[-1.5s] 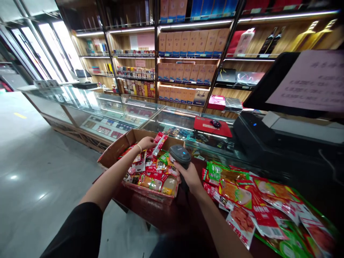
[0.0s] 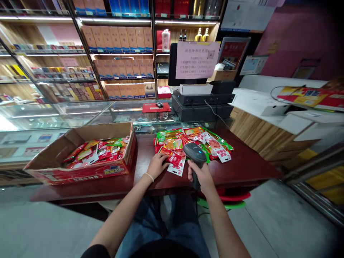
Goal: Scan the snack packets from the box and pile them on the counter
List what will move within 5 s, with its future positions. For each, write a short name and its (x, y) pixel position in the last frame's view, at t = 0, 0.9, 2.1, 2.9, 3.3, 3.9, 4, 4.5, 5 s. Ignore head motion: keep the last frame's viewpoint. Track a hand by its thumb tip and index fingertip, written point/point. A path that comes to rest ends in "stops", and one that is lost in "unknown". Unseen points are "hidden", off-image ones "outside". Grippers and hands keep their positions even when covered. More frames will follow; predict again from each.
black barcode scanner: (195, 156) (157, 142) (111, 133) (148, 135) (177, 154) (185, 155) (185, 154) (180, 147) (130, 134)
slim red snack packet: (169, 155) (147, 143) hidden hidden hidden hidden hidden hidden hidden
orange snack packet: hidden hidden hidden (121, 125) (159, 137) (167, 144) stops
left hand: (169, 163)/(170, 158) (125, 143)/(126, 137) (97, 142)/(95, 144) (111, 128)/(110, 129) (150, 136)/(149, 138) (165, 148)/(166, 147) (166, 150)/(166, 148) (159, 145)/(161, 141) (93, 140)/(91, 135)
right hand: (188, 160)/(190, 169) (150, 148)/(155, 154) (105, 139)/(113, 143) (140, 141)/(147, 143) (170, 159)/(176, 166) (178, 158)/(182, 165) (178, 159)/(182, 165) (171, 152)/(177, 160) (122, 141)/(130, 145)

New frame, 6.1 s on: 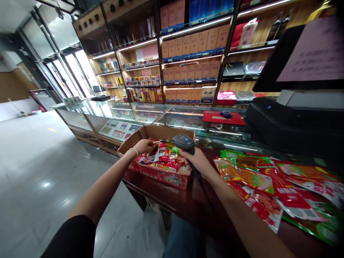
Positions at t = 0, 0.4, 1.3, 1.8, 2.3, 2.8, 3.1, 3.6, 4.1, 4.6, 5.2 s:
black barcode scanner: (185, 145) (224, 155) outside (325, 224) (319, 214) (246, 165) (194, 146) (180, 146) (192, 148) (262, 169) outside
red-edged yellow snack packet: hidden (183, 140) (255, 161) (253, 165) (242, 168) (227, 166) stops
white-edged dark snack packet: (154, 150) (154, 150) (154, 150) (154, 150) (154, 150) (154, 150) (154, 150) (155, 148) (165, 144) (219, 142) (257, 163)
left hand: (155, 148)/(154, 148) (178, 139)/(175, 138) (243, 170)/(243, 158) (242, 168)/(236, 159) (232, 171)/(231, 161) (202, 145)/(202, 137) (157, 136)/(156, 131) (158, 153)/(153, 150) (161, 147)/(160, 145) (209, 145)/(206, 142) (247, 165)/(244, 164)
right hand: (179, 151)/(184, 157) (214, 161)/(216, 165) (322, 234)/(330, 255) (307, 229)/(318, 239) (301, 218)/(306, 227) (235, 173)/(241, 182) (188, 155)/(194, 159) (176, 154)/(182, 156) (186, 156)/(191, 157) (251, 177)/(254, 178) (325, 217)/(333, 228)

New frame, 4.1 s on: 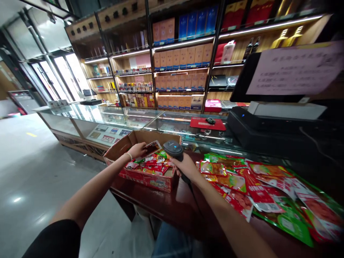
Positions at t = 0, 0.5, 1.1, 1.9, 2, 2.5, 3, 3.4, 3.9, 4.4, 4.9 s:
black barcode scanner: (174, 151) (229, 168) (287, 201) (303, 206) (297, 202) (215, 162) (164, 146) (166, 145) (167, 146) (178, 149) (207, 159)
white-edged dark snack packet: (152, 148) (195, 144) (226, 163) (226, 171) (228, 172) (226, 172) stops
slim red snack packet: hidden hidden hidden hidden hidden hidden hidden hidden hidden (153, 139) (187, 143)
left hand: (148, 151)/(147, 149) (188, 148)/(187, 146) (221, 165)/(219, 165) (224, 172)/(227, 165) (226, 170)/(228, 164) (176, 148)/(178, 143) (130, 143)/(131, 139) (142, 148)/(145, 145) (145, 154)/(149, 150) (149, 134)/(149, 137) (184, 145)/(181, 144)
right hand: (168, 159)/(174, 160) (219, 175)/(224, 177) (271, 205)/(279, 214) (288, 209)/(293, 222) (280, 205)/(285, 219) (206, 169)/(212, 177) (160, 155)/(164, 155) (160, 153)/(166, 157) (162, 152)/(167, 156) (171, 152)/(174, 155) unknown

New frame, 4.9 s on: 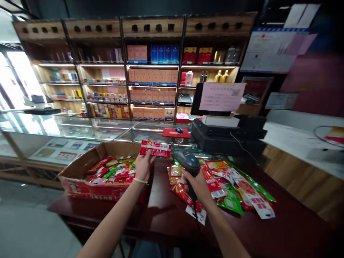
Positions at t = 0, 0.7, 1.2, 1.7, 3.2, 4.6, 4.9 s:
black barcode scanner: (171, 161) (208, 170) (208, 170) (185, 160) (145, 151) (203, 179) (226, 187)
slim red snack packet: (156, 149) (179, 172) (180, 169) (179, 170) (179, 170) (179, 170) hidden
green snack packet: (128, 160) (128, 160) (128, 160) (128, 160) (131, 153) (164, 150) (181, 163)
left hand: (152, 150)/(151, 150) (180, 173)/(182, 166) (186, 180)/(187, 173) (159, 159)/(161, 154) (128, 155)/(127, 156) (163, 153)/(163, 152) (178, 169)/(180, 165)

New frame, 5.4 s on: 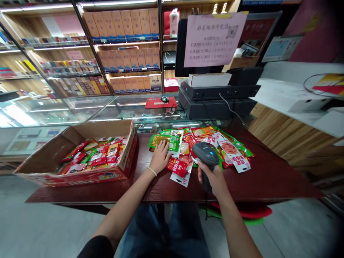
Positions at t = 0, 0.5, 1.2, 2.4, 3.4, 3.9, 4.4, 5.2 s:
black barcode scanner: (206, 156) (192, 150) (98, 134) (116, 132) (186, 146) (195, 148) (173, 138) (107, 132)
slim red snack packet: hidden hidden hidden (75, 124) (150, 145) (165, 150) stops
left hand: (170, 153)/(170, 143) (158, 148)/(162, 141) (69, 144)/(70, 140) (77, 129)/(77, 128) (150, 146)/(152, 141) (166, 160)/(165, 151) (149, 154)/(154, 147) (89, 153)/(90, 151)
right hand: (198, 161)/(201, 171) (180, 156)/(186, 162) (91, 144)/(104, 147) (106, 142)/(118, 140) (178, 152)/(181, 160) (187, 154)/(191, 164) (164, 146)/(171, 153) (100, 140)/(110, 144)

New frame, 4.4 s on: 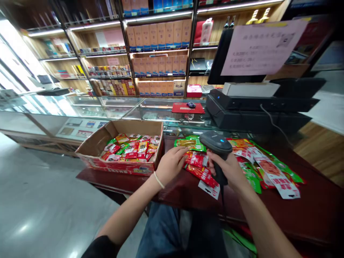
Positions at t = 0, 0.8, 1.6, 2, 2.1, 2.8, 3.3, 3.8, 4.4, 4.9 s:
black barcode scanner: (216, 145) (148, 130) (150, 130) (150, 130) (150, 130) (167, 123) (233, 115) (240, 115) (189, 114) (172, 119)
small yellow snack packet: (143, 148) (143, 148) (142, 143) (132, 128) (128, 125) (125, 119) (186, 126) (208, 145) (194, 145) hidden
left hand: (187, 157)/(191, 151) (127, 147)/(128, 144) (140, 142)/(139, 143) (128, 126)/(125, 129) (124, 124)/(122, 127) (125, 123)/(121, 124) (183, 132)/(181, 132) (194, 147)/(199, 147) (143, 135)/(144, 134) (148, 157)/(143, 150)
right hand: (206, 152)/(210, 161) (142, 136)/(149, 142) (145, 137)/(150, 142) (144, 136)/(151, 140) (144, 135)/(151, 138) (162, 128)/(168, 133) (225, 117)/(226, 121) (231, 116)/(231, 121) (183, 119)/(184, 122) (167, 126)/(170, 129)

